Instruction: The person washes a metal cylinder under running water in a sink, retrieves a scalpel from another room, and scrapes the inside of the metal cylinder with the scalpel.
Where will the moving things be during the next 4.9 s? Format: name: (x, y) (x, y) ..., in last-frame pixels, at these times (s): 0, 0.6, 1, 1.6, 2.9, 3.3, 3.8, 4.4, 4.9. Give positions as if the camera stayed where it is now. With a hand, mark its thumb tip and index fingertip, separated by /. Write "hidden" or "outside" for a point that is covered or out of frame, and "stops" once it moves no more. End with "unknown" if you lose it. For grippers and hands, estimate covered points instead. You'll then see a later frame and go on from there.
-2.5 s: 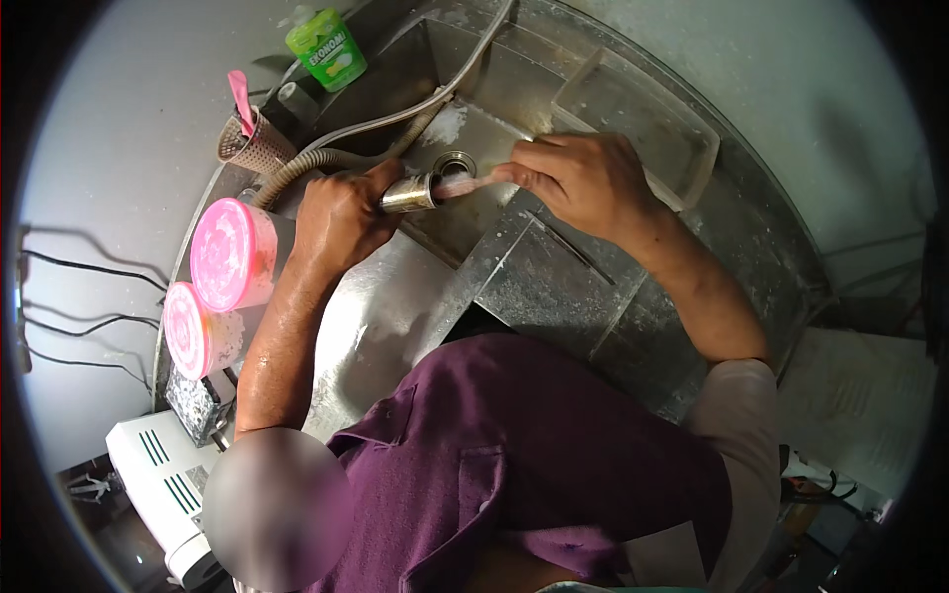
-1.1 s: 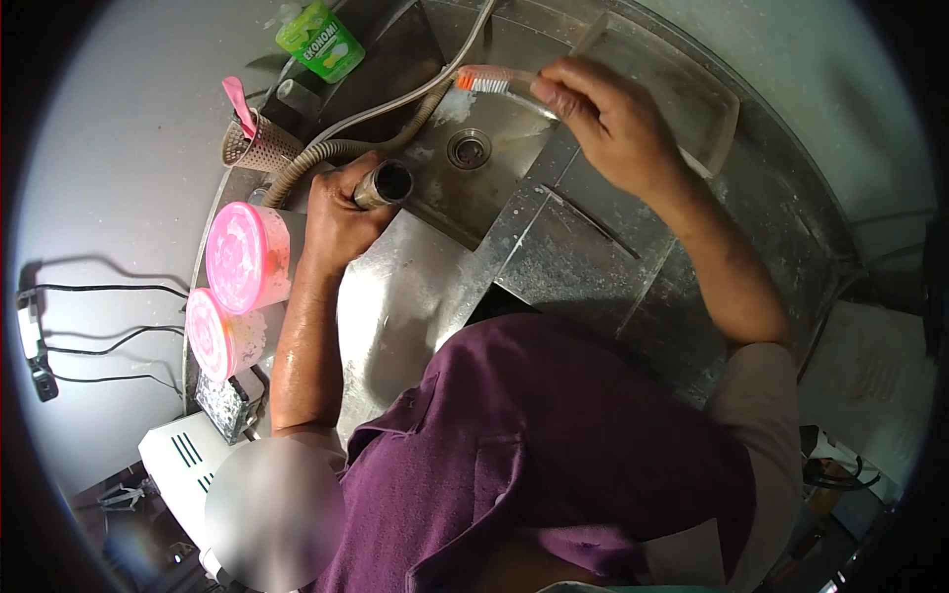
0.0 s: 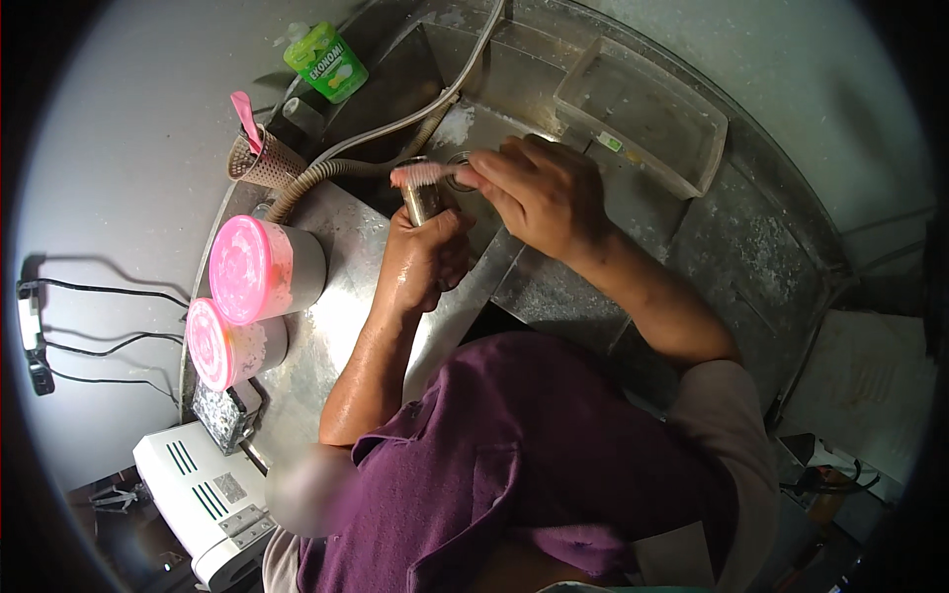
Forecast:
metal cylinder: (424, 208) (372, 280) (369, 275) (401, 152) (411, 170) (416, 150) (421, 126) (452, 148) (474, 153)
orange toothbrush: (457, 173) (304, 108) (236, 128) (291, 134) (194, 146) (216, 143) (226, 150) stops
left hand: (466, 205)/(454, 221) (343, 255)/(350, 231) (336, 243)/(359, 223) (374, 131)/(389, 127) (370, 147)/(393, 135) (378, 139)/(400, 127) (394, 107)/(423, 106) (440, 135)/(447, 128) (472, 144)/(484, 146)
right hand: (468, 176)/(480, 162) (286, 125)/(293, 129) (224, 129)/(226, 85) outside (202, 91)/(216, 89) (234, 158)/(244, 145) (430, 51)/(430, 57) (453, 140)/(461, 133) (445, 91)/(453, 97)

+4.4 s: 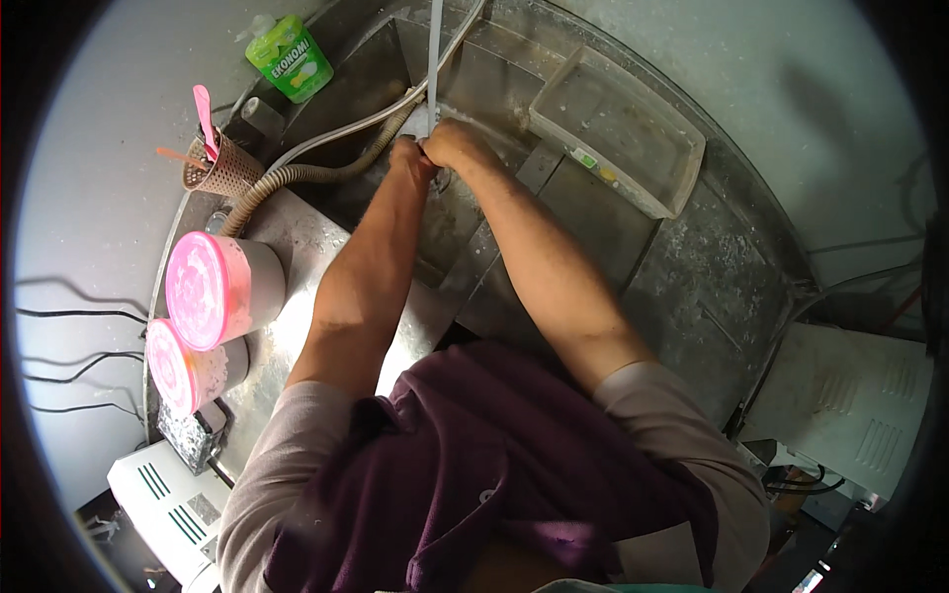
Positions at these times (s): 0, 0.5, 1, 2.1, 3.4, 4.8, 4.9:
metal cylinder: (426, 150) (448, 157) hidden (430, 148) (442, 129) stops
left hand: (414, 134)/(422, 128) (446, 147)/(459, 150) (433, 140)/(451, 142) (420, 135)/(433, 130) (445, 130)/(460, 126) stops
right hand: (429, 144)/(437, 137) (425, 92)/(432, 98) (440, 131)/(448, 135) (426, 153)/(431, 142) (413, 111)/(429, 105) (421, 106)/(437, 98) (416, 104)/(431, 97)

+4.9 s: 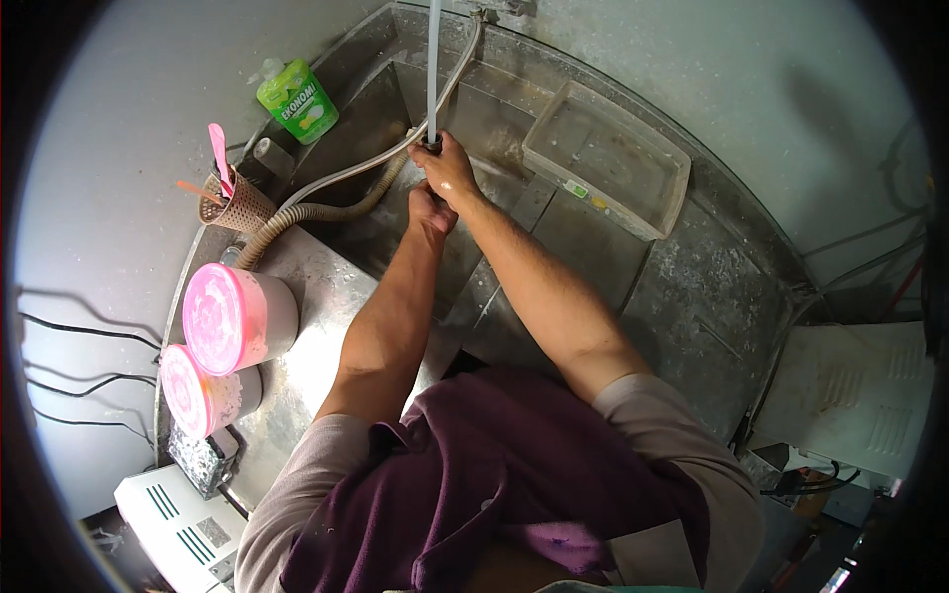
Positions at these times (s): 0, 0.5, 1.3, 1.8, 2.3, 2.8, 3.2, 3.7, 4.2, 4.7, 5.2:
metal cylinder: (436, 160) (435, 160) (441, 184) (444, 184) (439, 178) (438, 178) (436, 174) (433, 168) (441, 167) (437, 162) (437, 155)
right hand: (409, 144)/(423, 136) (411, 153)/(428, 138) (412, 124)/(430, 126) (422, 132)/(424, 145) (413, 126)/(419, 140) (405, 143)/(417, 150) (405, 135)/(414, 151) (397, 130)/(410, 133) (406, 137)/(419, 141) (406, 125)/(420, 126) (412, 128)/(421, 129)

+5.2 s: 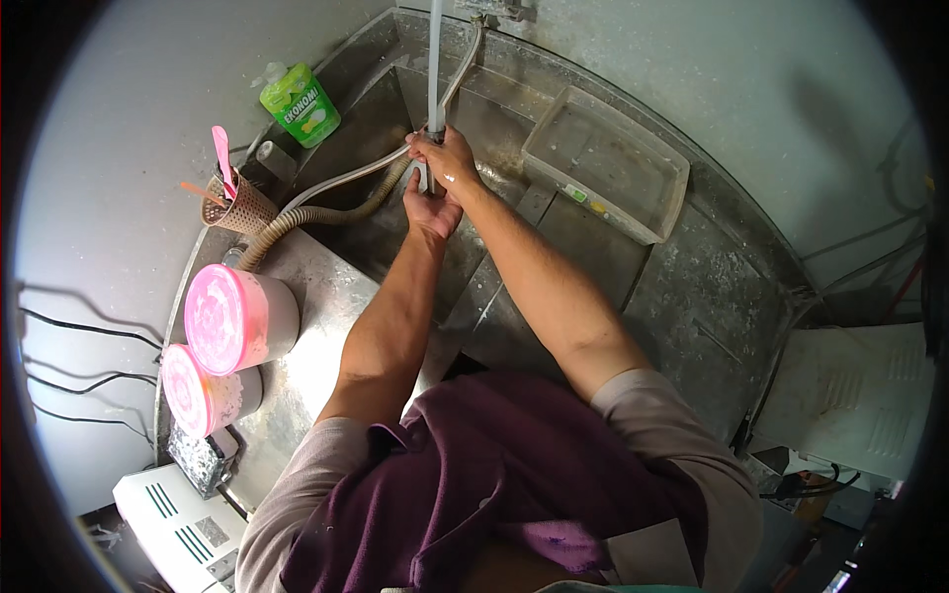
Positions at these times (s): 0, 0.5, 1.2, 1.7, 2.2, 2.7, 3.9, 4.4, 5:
left hand: (419, 166)/(447, 155) (406, 170)/(416, 158) (413, 170)/(440, 150) (416, 164)/(445, 144) (416, 165)/(438, 150) (416, 168)/(432, 154) (419, 167)/(441, 151) stops
right hand: (409, 134)/(418, 135) (402, 154)/(419, 147) (402, 166)/(421, 155) (404, 163)/(423, 153) (415, 154)/(430, 151) (409, 160)/(425, 156) (413, 159)/(428, 156) stops

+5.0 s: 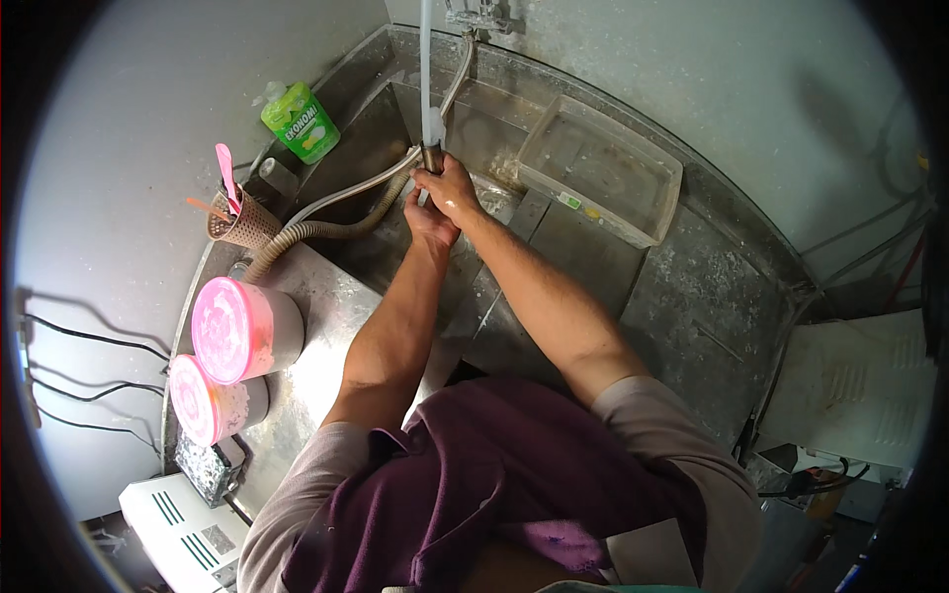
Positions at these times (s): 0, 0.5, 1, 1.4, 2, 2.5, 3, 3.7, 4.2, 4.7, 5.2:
metal cylinder: (432, 169) (431, 169) (429, 171) (432, 168) (433, 184) (429, 188) (403, 199) (379, 186) (364, 187) (354, 197) (319, 185)
faucet handle: (501, 21) (501, 21) (501, 21) (501, 21) (501, 21) (501, 21) (501, 21) (501, 21) (513, 26) (523, 30) (532, 34)
left hand: (416, 181)/(441, 164) (414, 182)/(434, 166) (415, 183)/(434, 166) (415, 183)/(437, 164) (420, 191)/(442, 178) (395, 193)/(410, 188) (386, 189)/(388, 190) (358, 173)/(359, 181) (336, 151)/(352, 161) (318, 147)/(340, 143) (312, 143)/(322, 153)
right hand: (411, 167)/(422, 166) (414, 176)/(423, 171) (413, 175)/(425, 169) (412, 172)/(423, 170) (408, 164)/(423, 160) (424, 167)/(452, 154) (426, 191)/(418, 202) (419, 178)/(409, 184) (398, 222)/(397, 208) (402, 232)/(388, 218) (531, 43)/(544, 27)

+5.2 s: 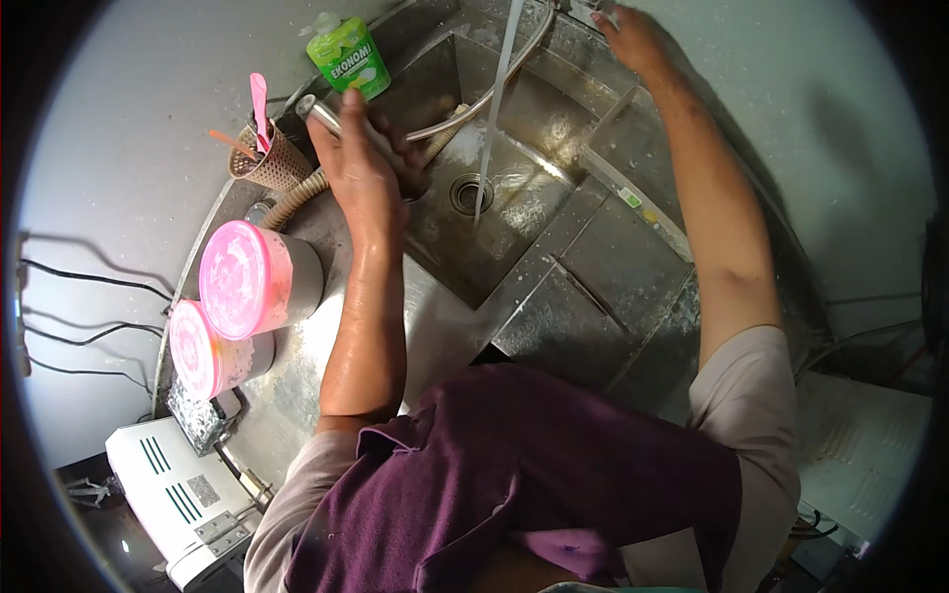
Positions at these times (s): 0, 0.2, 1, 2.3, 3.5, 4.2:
metal cylinder: (360, 142) (343, 187) (325, 183) (391, 239) (412, 221) (401, 217)
metal scalpel: (586, 292) (586, 292) (586, 292) (457, 277) (489, 264) (484, 266)
faucet handle: (601, 15) (580, 13) hidden hidden hidden hidden
left hand: (357, 93)/(367, 107) (320, 149)/(342, 140) (272, 139)/(302, 135) (355, 196)/(388, 213) (375, 165)/(415, 192) (352, 165)/(401, 180)
right hand: (601, 24)/(615, 10) (583, 23)/(598, 6) (552, 145)/(565, 152) (474, 297)/(493, 296) (489, 280)/(512, 289) (488, 282)/(510, 287)

